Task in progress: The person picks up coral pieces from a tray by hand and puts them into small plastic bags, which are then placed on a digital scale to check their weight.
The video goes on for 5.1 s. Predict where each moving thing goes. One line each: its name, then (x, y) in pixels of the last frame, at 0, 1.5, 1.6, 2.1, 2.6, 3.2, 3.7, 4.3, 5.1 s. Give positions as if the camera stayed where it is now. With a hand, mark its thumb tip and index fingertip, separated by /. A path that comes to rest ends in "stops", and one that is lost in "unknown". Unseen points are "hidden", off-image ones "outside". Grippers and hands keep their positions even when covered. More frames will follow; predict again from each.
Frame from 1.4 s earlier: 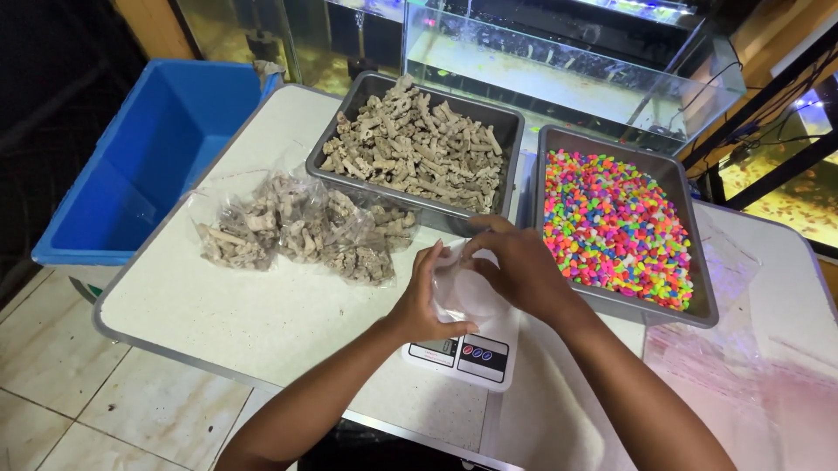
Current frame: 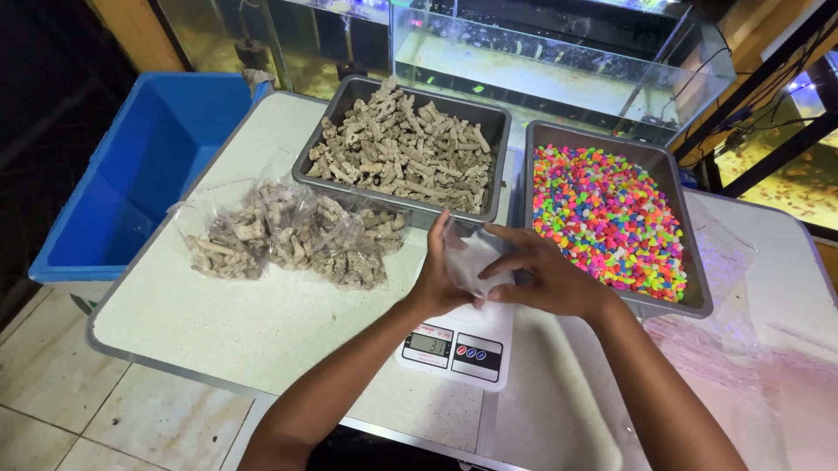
small clear plastic bag: (474, 262) (468, 295) (467, 294) (467, 290) (464, 291) (467, 314) (465, 302) (463, 291) (465, 301)
thick beige coral stick: hidden (459, 290) (460, 289) (461, 282) (459, 273) (468, 288) (468, 274) (465, 271) (470, 280)
left hand: (493, 305)/(442, 211) (432, 304)/(436, 267) (435, 294)/(440, 270) (446, 282)/(451, 258) (443, 288)/(441, 266) (453, 283)/(442, 270) (454, 280)/(441, 259) (438, 261)/(439, 260) (437, 277)/(440, 271)
right hand: (485, 288)/(479, 282) (499, 303)/(500, 298) (501, 303)/(498, 298) (501, 294)/(502, 288) (504, 297)/(508, 288) (503, 315)/(514, 307) (503, 310)/(514, 297) (503, 295)/(502, 288) (502, 303)/(501, 299)

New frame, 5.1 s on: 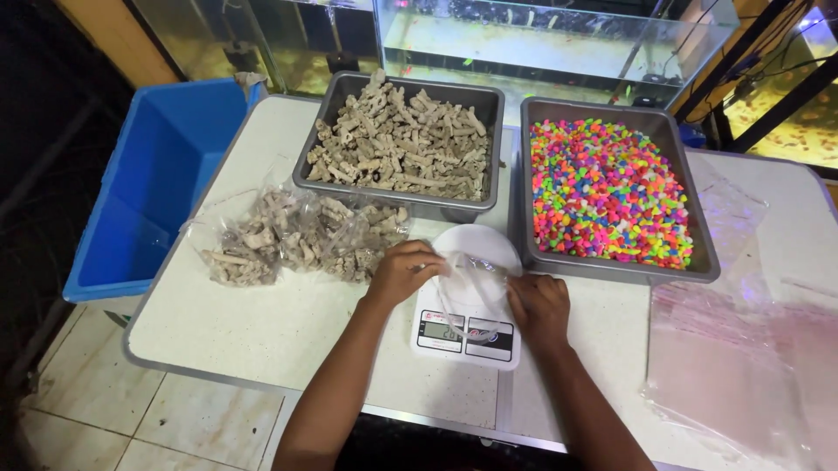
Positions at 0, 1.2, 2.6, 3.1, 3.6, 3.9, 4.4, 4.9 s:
long thin coral stick: (424, 181) (424, 181) (424, 181) (424, 181) (424, 181) (424, 181) (411, 180) (510, 297)
left hand: (442, 268)/(445, 262) (444, 273)/(446, 269) (426, 287)/(425, 279) (437, 289)/(434, 283) (435, 278)/(432, 278) (430, 274)/(426, 275) (450, 332)/(443, 290) (429, 317)/(437, 291)
right hand: (509, 286)/(507, 282) (516, 280)/(511, 280) (537, 292)/(535, 284) (540, 292)/(537, 285) (484, 267)/(481, 257) (436, 192)/(430, 184) (414, 183)/(405, 174) (531, 324)/(538, 323)

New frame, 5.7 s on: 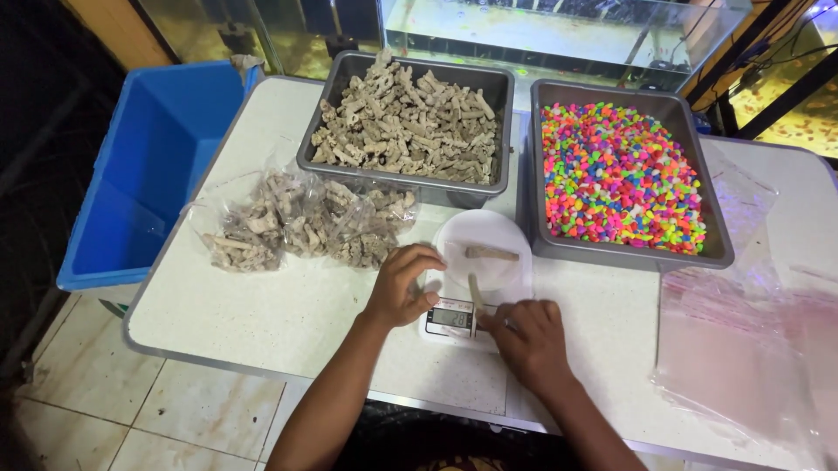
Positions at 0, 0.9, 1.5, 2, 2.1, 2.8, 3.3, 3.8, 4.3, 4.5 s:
long thin coral stick: (475, 293) (476, 262) (475, 251) stops
left hand: (435, 296)/(445, 268) (442, 295)/(446, 270) (444, 294)/(447, 271) (437, 288)/(444, 265) (436, 289)/(443, 265) (437, 285)/(443, 260) (438, 277)/(438, 243) (442, 273)/(413, 221) (449, 274)/(419, 226) (451, 273)/(423, 227)
right hand: (488, 318)/(482, 314) (503, 295)/(497, 277) (503, 290)/(504, 256) (588, 289)/(575, 292) (594, 288)/(584, 285) (581, 284)/(573, 277) (581, 283)/(571, 274) (577, 281)/(567, 270) (573, 279)/(562, 269) (550, 253)/(541, 250)

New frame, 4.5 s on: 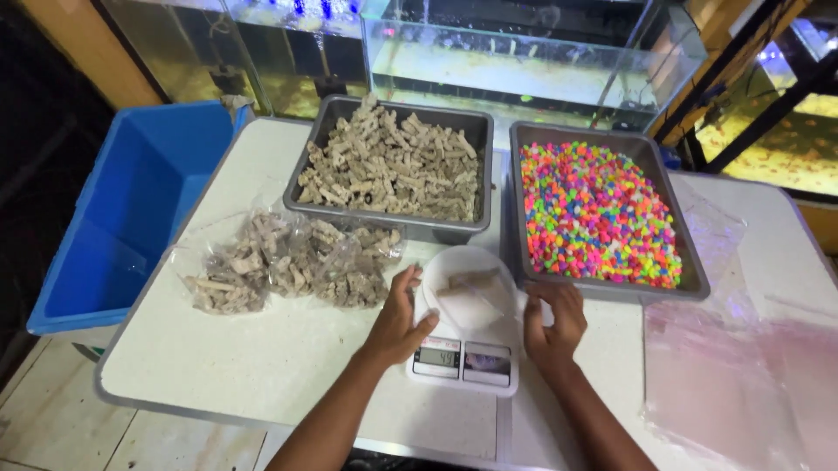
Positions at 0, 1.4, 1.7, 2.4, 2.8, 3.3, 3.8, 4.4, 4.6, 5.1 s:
small coral fragment: hidden (510, 276) (507, 362) (451, 300) stops
left hand: (439, 316)/(411, 269) (437, 317)/(417, 269) (435, 315)/(414, 266) (432, 316)/(412, 265) (433, 312)/(413, 268) (433, 311)/(419, 269) (425, 303)/(427, 280) (424, 304)/(427, 281) (423, 301)/(425, 279) (422, 297)/(426, 274)
right hand: (536, 294)/(527, 292) (522, 283)/(529, 276) (515, 375)/(511, 362) (585, 337)/(572, 333) (583, 325)/(577, 316) (581, 323)/(573, 312) (550, 325)/(541, 309) (554, 322)/(545, 308) (551, 298)/(544, 292) (436, 204)/(415, 196)

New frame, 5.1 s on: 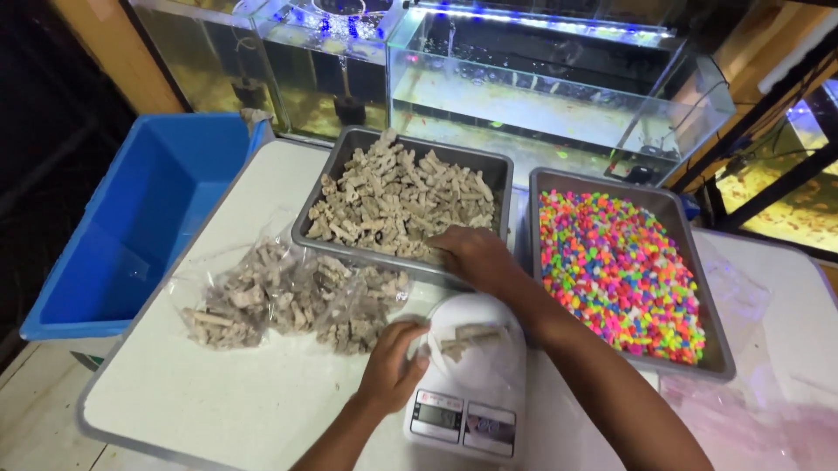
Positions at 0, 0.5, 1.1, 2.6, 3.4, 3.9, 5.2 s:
stubby gray coral chunk: hidden hidden hidden (511, 431) (462, 352) stops
right hand: (445, 252)/(424, 243) (424, 248)/(410, 228) (440, 248)/(437, 252) (520, 437)/(515, 434) (584, 385)/(580, 377) (566, 369)/(560, 369) (558, 366)/(547, 377)

